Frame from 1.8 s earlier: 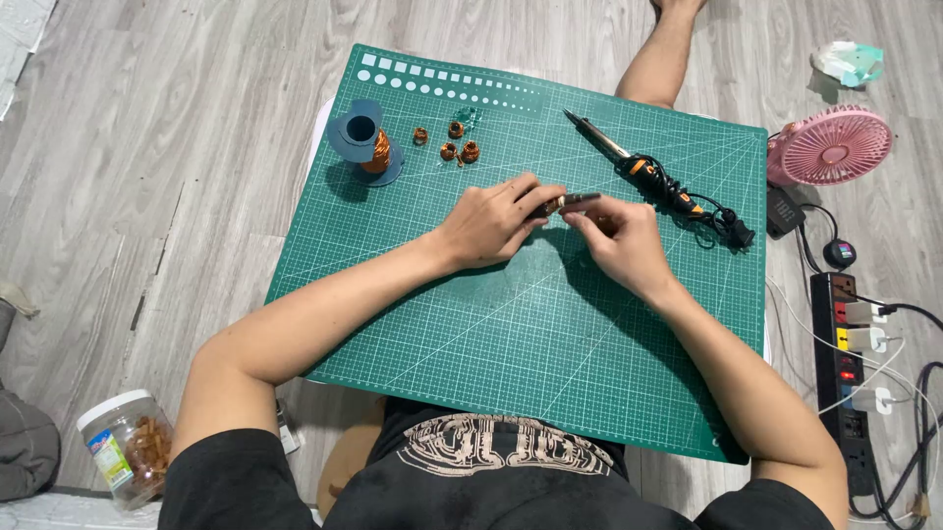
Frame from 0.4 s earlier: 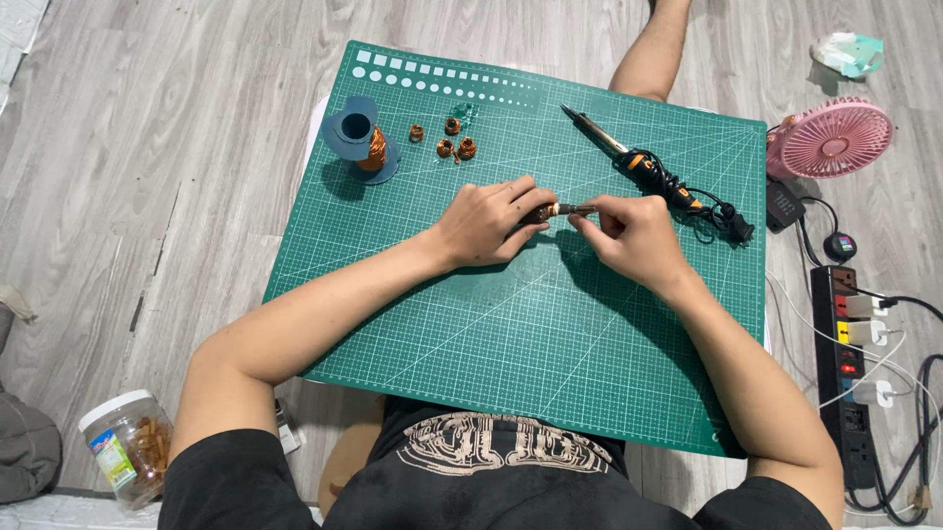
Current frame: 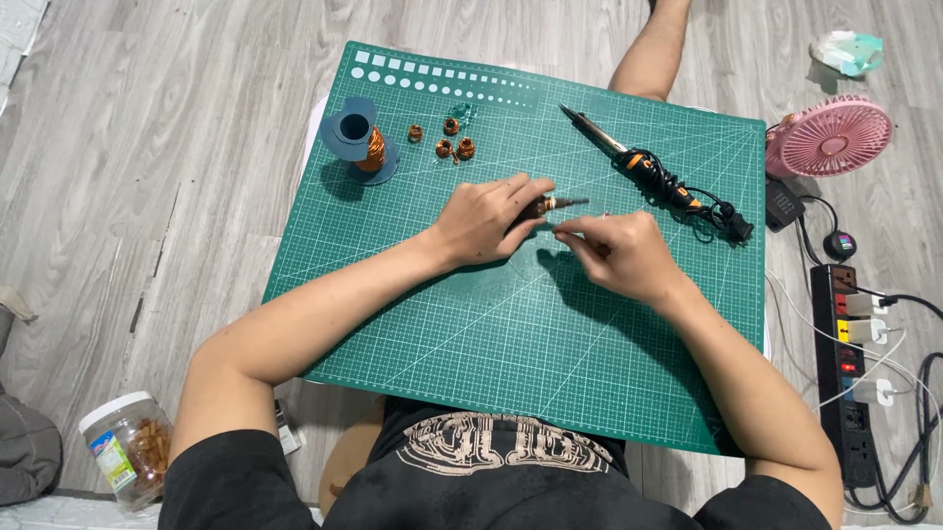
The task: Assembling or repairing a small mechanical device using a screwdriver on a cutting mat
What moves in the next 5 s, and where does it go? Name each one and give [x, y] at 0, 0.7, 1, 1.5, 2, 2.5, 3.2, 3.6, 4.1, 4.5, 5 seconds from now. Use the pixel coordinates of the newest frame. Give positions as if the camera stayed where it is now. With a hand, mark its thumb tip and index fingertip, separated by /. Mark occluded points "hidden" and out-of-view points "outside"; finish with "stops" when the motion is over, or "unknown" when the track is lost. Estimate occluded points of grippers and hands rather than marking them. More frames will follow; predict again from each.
dark motor rotor with copper windings and metal shaft: [530, 211] [539, 243] [540, 239] [538, 231] [531, 211] [539, 234] [537, 236] [536, 236] [540, 235] [537, 234] [536, 227]
left hand: [542, 218]/[552, 183] [549, 254]/[563, 235] [549, 247]/[555, 232] [550, 239]/[547, 227] [544, 219]/[549, 193] [546, 241]/[555, 217] [548, 246]/[562, 217] [546, 247]/[559, 219] [548, 242]/[555, 223] [550, 245]/[561, 221] [545, 231]/[556, 208]
right hand: [570, 234]/[560, 229] [586, 209]/[584, 209] [587, 210]/[585, 197] [624, 182]/[607, 162] [581, 223]/[568, 215] [575, 224]/[564, 220] [575, 219]/[568, 210] [573, 219]/[567, 212] [577, 218]/[571, 210] [580, 218]/[572, 212] [571, 221]/[563, 227]

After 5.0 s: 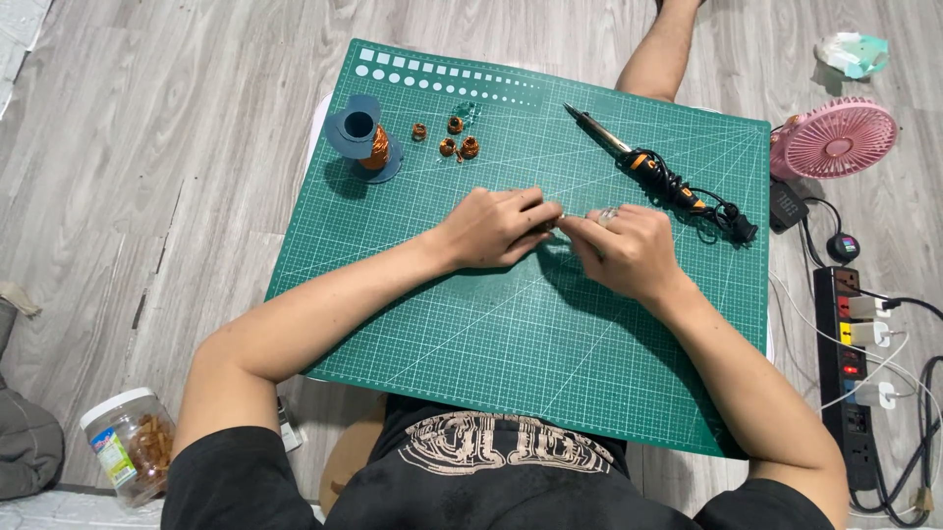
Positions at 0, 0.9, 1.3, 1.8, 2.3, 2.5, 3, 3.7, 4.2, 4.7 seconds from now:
dark motor rotor with copper windings and metal shaft: [539, 227] [541, 227] [531, 203] [527, 236] [522, 250] [523, 253] [535, 248] [535, 243] [537, 237] [535, 235]
left hand: [549, 231]/[560, 208] [546, 230]/[562, 209] [541, 210]/[552, 185] [552, 242]/[551, 217] [543, 263]/[549, 240] [535, 267]/[547, 235] [550, 254]/[571, 232] [548, 252]/[566, 226] [540, 245]/[558, 219] [536, 245]/[559, 217]
right hand: [575, 221]/[567, 226] [579, 224]/[574, 216] [566, 228]/[557, 220] [570, 228]/[567, 231] [554, 237]/[557, 249] [559, 234]/[560, 245] [568, 228]/[569, 223] [599, 191]/[598, 184] [634, 520]/outside outside

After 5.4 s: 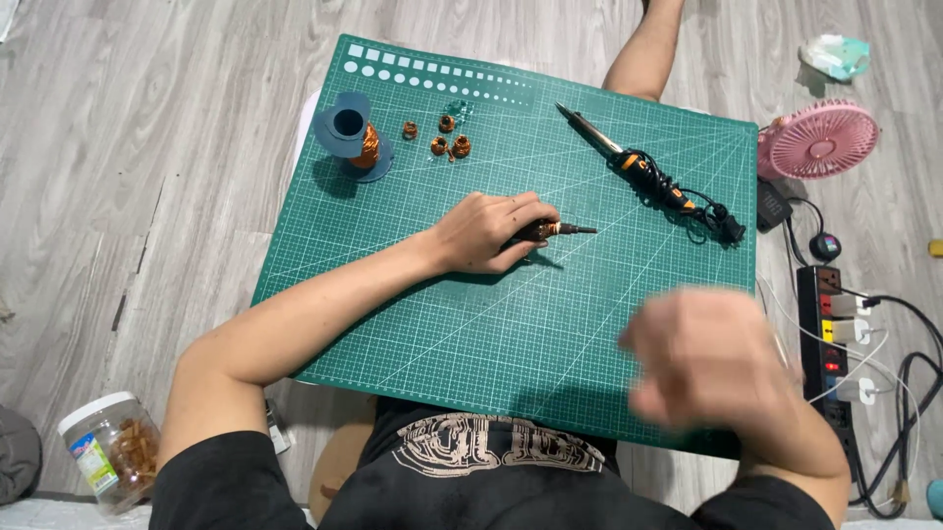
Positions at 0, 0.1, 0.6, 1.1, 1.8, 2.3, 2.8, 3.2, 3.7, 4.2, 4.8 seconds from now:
dark motor rotor with copper windings and metal shaft: [532, 231] [534, 234] [532, 232] [528, 222] [519, 215] [514, 215] [508, 215] [509, 224] [508, 225] [509, 203] [523, 223]
left hand: [534, 241]/[552, 215] [546, 242]/[559, 216] [542, 243]/[556, 214] [551, 236]/[560, 200] [544, 214]/[538, 198] [539, 212]/[537, 204] [537, 216]/[535, 213] [540, 232]/[543, 233] [538, 245]/[547, 220] [539, 212]/[542, 188] [547, 233]/[549, 206]
right hand: [621, 372]/[656, 388] [647, 235]/[639, 235] [584, 212]/[575, 187] [558, 220]/[558, 207] [551, 231]/[546, 230] [573, 207]/[565, 198] [581, 212]/[571, 211] [579, 222]/[574, 203] [555, 237]/[552, 215] [548, 245]/[547, 242] [547, 226]/[548, 222]

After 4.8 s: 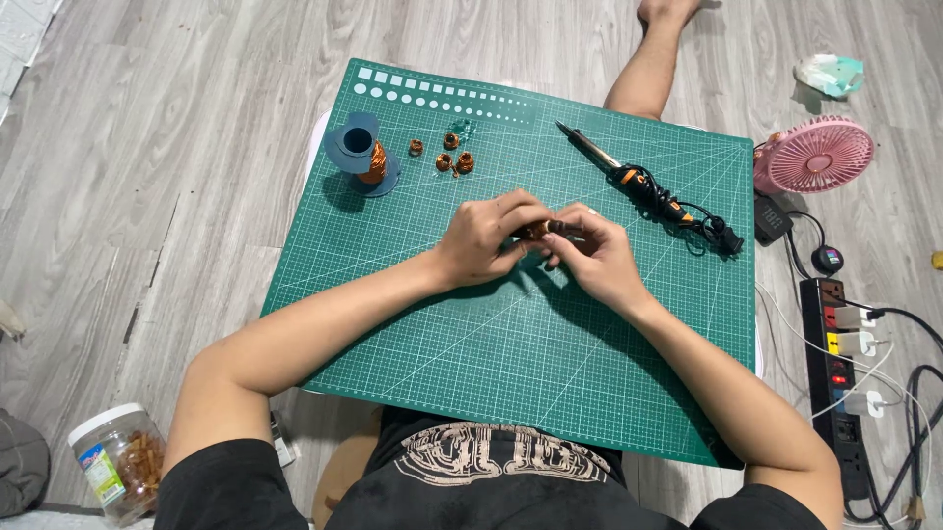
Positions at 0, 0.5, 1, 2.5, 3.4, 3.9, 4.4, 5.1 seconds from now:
dark motor rotor with copper windings and metal shaft: [523, 233] [527, 240] [534, 263] [540, 279] [543, 275] [530, 231] [512, 199] [509, 198]
left hand: [546, 242]/[548, 216] [551, 248]/[554, 243] [548, 285]/[554, 284] [555, 312]/[552, 307] [559, 301]/[550, 302] [552, 245]/[530, 221] [532, 199]/[503, 185] [526, 191]/[496, 177]
right hand: [546, 235]/[547, 232] [533, 256]/[547, 265] [534, 248]/[536, 246] [538, 244]/[541, 235] [551, 231]/[542, 228] [570, 219]/[566, 218] [577, 225]/[580, 231] [576, 224]/[570, 219]

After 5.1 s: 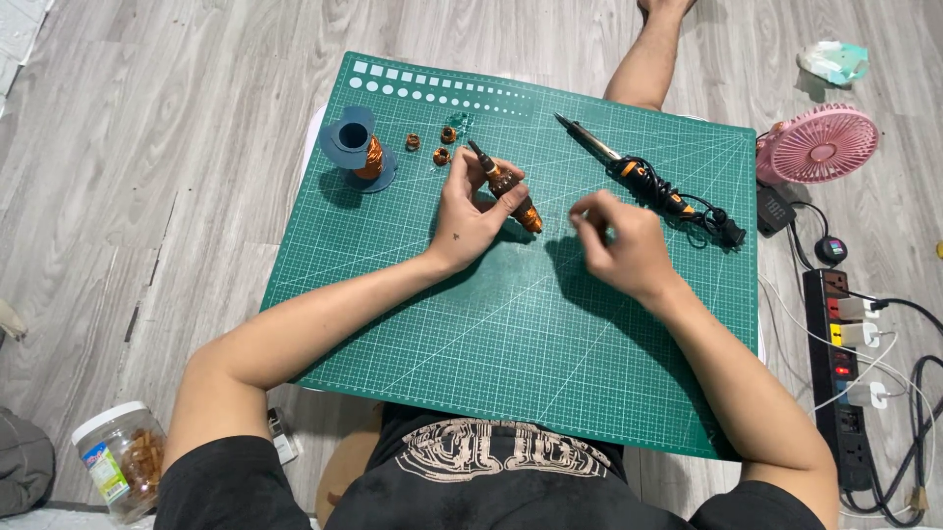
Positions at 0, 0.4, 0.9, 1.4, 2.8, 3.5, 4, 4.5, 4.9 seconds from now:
dark motor rotor with copper windings and metal shaft: [510, 193] [509, 195] [515, 186] [488, 172] [480, 169] [528, 225] [530, 227] stops
left hand: [527, 186]/[496, 172] [535, 198]/[507, 182] [535, 196]/[525, 168] [507, 169]/[492, 147] [496, 162]/[484, 138] [553, 235]/[555, 198] [551, 238]/[560, 205] stops
right hand: [578, 219]/[572, 214] [621, 184]/[619, 189] [625, 180]/[625, 185] [607, 194]/[617, 206] [618, 188]/[626, 208] [557, 238]/[559, 203] [575, 217]/[564, 209] [571, 225]/[563, 223] [573, 219]/[569, 222]

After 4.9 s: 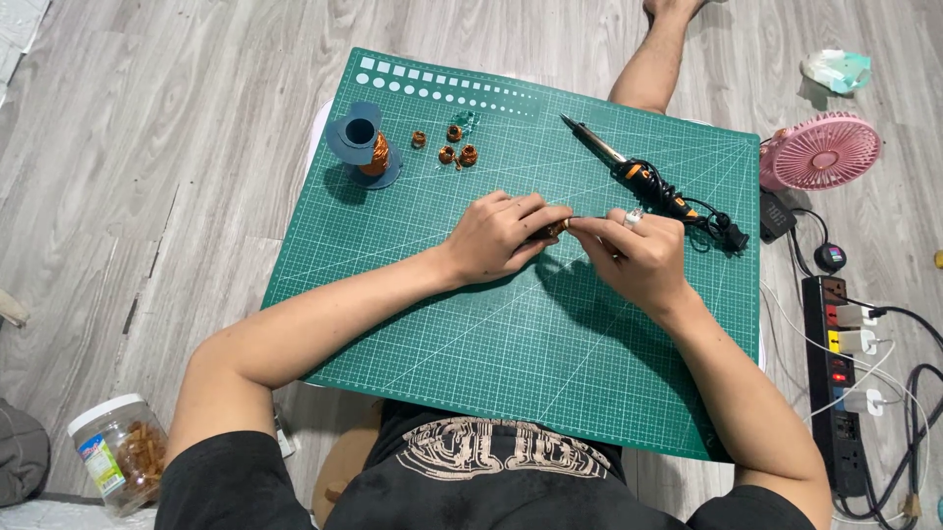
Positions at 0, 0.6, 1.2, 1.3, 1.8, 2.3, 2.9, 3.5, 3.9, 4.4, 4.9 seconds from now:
dark motor rotor with copper windings and metal shaft: [542, 231] [542, 232] [547, 238] [546, 238] [550, 241] [546, 239] [538, 223] [548, 240] [549, 249] [542, 229] [541, 233]
left hand: [558, 238]/[570, 210] [553, 241]/[567, 207] [558, 245]/[578, 216] [558, 243]/[577, 213] [559, 246]/[583, 225] [558, 242]/[576, 221] [554, 232]/[564, 202] [557, 243]/[575, 222] [558, 252]/[580, 232] [554, 236]/[564, 211] [554, 234]/[568, 213]
right hand: [579, 220]/[576, 223] [592, 209]/[586, 209] [595, 213]/[594, 207] [597, 215]/[596, 209] [591, 215]/[590, 209] [588, 216]/[586, 211] [581, 226]/[577, 221] [593, 215]/[593, 222] [596, 207]/[599, 210] [589, 219]/[587, 216] [579, 231]/[576, 231]

